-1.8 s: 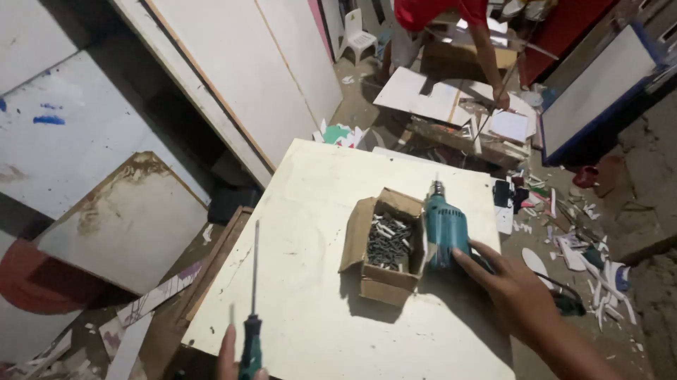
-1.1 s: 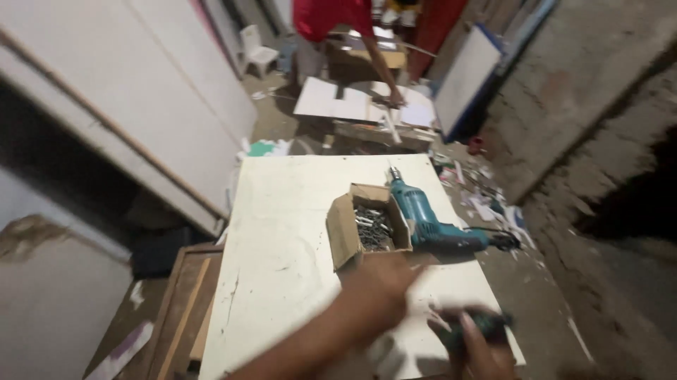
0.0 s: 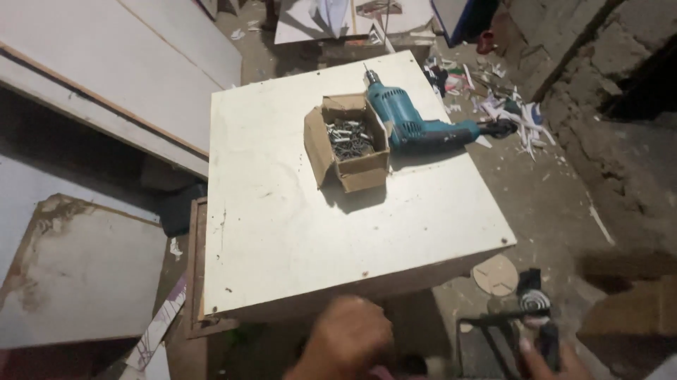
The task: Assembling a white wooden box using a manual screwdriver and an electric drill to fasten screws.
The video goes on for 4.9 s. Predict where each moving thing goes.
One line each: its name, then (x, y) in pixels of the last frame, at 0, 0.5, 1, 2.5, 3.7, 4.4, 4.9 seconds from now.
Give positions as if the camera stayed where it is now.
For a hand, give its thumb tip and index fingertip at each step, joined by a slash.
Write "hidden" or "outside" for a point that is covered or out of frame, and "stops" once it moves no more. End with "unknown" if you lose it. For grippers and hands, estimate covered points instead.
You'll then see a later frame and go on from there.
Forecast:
green-handled screwdriver: (548, 336) (461, 308) (477, 305) (372, 254) (361, 251) (355, 242) (338, 246)
left hand: (389, 373)/(383, 345) (362, 261)/(368, 233) (360, 269)/(361, 276) (354, 273)/(363, 249) (363, 275)/(362, 278) (358, 278)/(362, 277) (366, 274)/(363, 276)
right hand: (525, 343)/(526, 328) (448, 332)/(467, 320) (466, 329)/(486, 313) (390, 247)/(409, 222) (352, 253)/(365, 219) (350, 237)/(380, 202) (335, 240)/(326, 211)

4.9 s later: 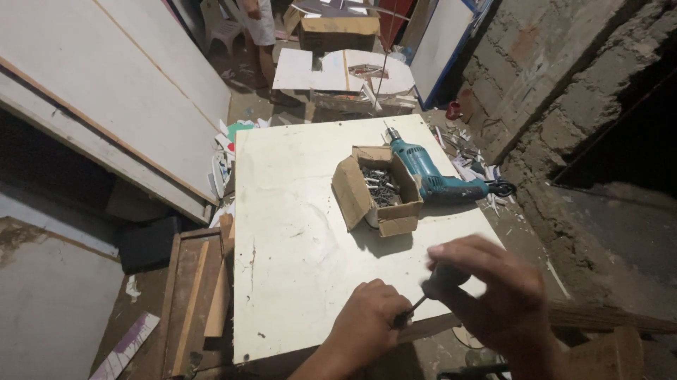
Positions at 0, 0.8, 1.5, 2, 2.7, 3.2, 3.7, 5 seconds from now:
green-handled screwdriver: (435, 286) (435, 291) (463, 303) (459, 295) (452, 303) (438, 297) (425, 268) (444, 302)
left hand: (405, 319)/(404, 321) (408, 320)/(403, 323) (422, 324)/(428, 303) (403, 329)/(415, 296) (420, 330)/(413, 318) (396, 293)/(398, 301) (389, 319)/(389, 323) (416, 326)/(414, 306)
right hand: (421, 280)/(432, 252) (418, 286)/(432, 271) (458, 346)/(445, 350) (452, 296)/(413, 309) (459, 298)/(435, 331) (429, 320)/(377, 309) (397, 228)/(372, 228) (448, 353)/(423, 338)

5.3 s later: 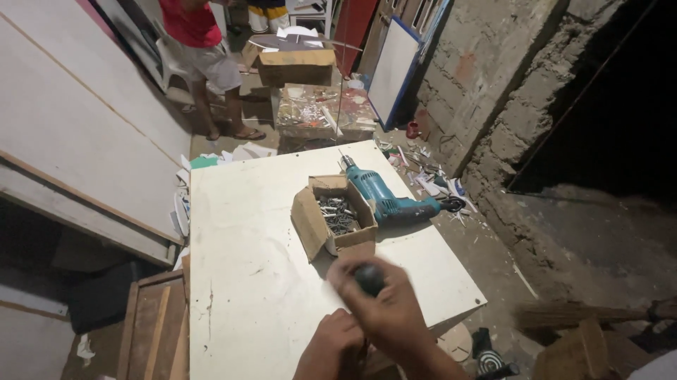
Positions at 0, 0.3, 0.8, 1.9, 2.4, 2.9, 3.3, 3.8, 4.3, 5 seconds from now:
green-handled screwdriver: (368, 283) (356, 288) (373, 291) (370, 291) (367, 315) (350, 295) (355, 313) (350, 301) (363, 306) (378, 328)
left hand: (363, 345)/(361, 348) (368, 345)/(362, 347) (370, 351)/(360, 350) (360, 341)/(354, 349) (364, 350)/(366, 345) (365, 343)/(360, 347) (361, 341)/(376, 288) (364, 346)/(357, 353) (368, 345)/(364, 355) (384, 349)/(388, 326)
right hand: (334, 276)/(332, 280) (322, 304)/(309, 282) (348, 310)/(333, 298) (345, 318)/(353, 315) (318, 290)/(317, 297) (327, 324)/(305, 325) (357, 334)/(333, 346) (323, 305)/(296, 304) (333, 284)/(322, 294) (379, 362)/(358, 373)

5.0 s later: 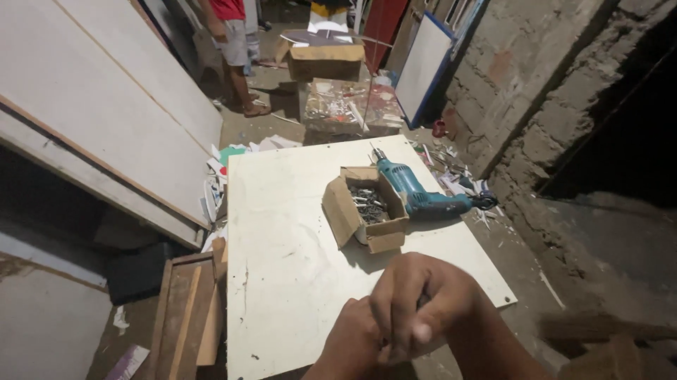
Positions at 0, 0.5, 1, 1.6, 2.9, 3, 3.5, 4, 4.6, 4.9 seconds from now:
green-handled screwdriver: (418, 308) (401, 289) (402, 298) (408, 289) (415, 296) (421, 293) (410, 294) (409, 295) (394, 273) (403, 286)
left hand: (410, 337)/(414, 315) (387, 337)/(384, 345) (407, 336)/(421, 301) (396, 337)/(385, 336) (396, 338)/(388, 337) (397, 337)/(388, 335) (401, 336)/(390, 338) (407, 333)/(392, 337) (407, 340)/(389, 338) (396, 342)/(402, 325)
right hand: (420, 339)/(396, 350) (398, 285)/(372, 286) (397, 327)/(358, 316) (392, 244)/(376, 233) (416, 249)/(421, 262) (430, 227)/(408, 220) (402, 244)/(387, 236) (392, 272)/(374, 273) (378, 281)/(357, 283) (383, 302)/(397, 313)

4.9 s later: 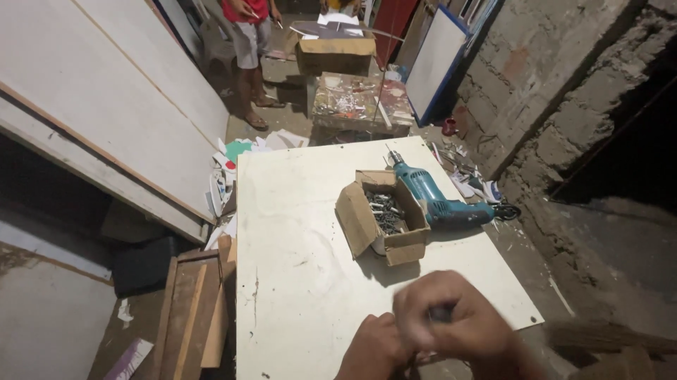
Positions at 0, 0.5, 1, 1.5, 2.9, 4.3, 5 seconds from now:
green-handled screwdriver: (436, 317) (439, 320) (448, 293) (442, 305) (465, 314) (414, 275) (306, 282)
small metal screw: hidden hidden hidden (423, 351) (406, 350) stops
left hand: (413, 359)/(420, 341) (420, 349)/(423, 338) (422, 360)/(418, 355) (415, 351)/(417, 353) (238, 250)/(223, 247) (241, 269)/(241, 298) (252, 278)/(246, 297)
right hand: (415, 337)/(428, 346) (424, 351)/(399, 358) (425, 282)/(428, 301) (406, 278)/(406, 277) (488, 243)/(487, 245) (384, 232)/(392, 226) (294, 297)/(308, 285)

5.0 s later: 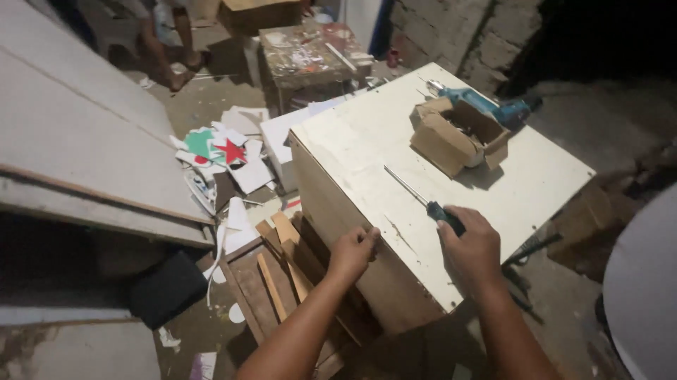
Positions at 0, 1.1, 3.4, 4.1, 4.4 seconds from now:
green-handled screwdriver: (434, 209) (419, 205) stops
teal electric drill: (487, 107) (473, 107) hidden (458, 190) (448, 185)
left hand: (374, 228)/(371, 247) (370, 199)/(323, 187) (360, 226)/(372, 182) (363, 217)/(367, 180) (362, 216)/(367, 179)
right hand: (443, 220)/(446, 208) (495, 136)/(480, 102) unknown

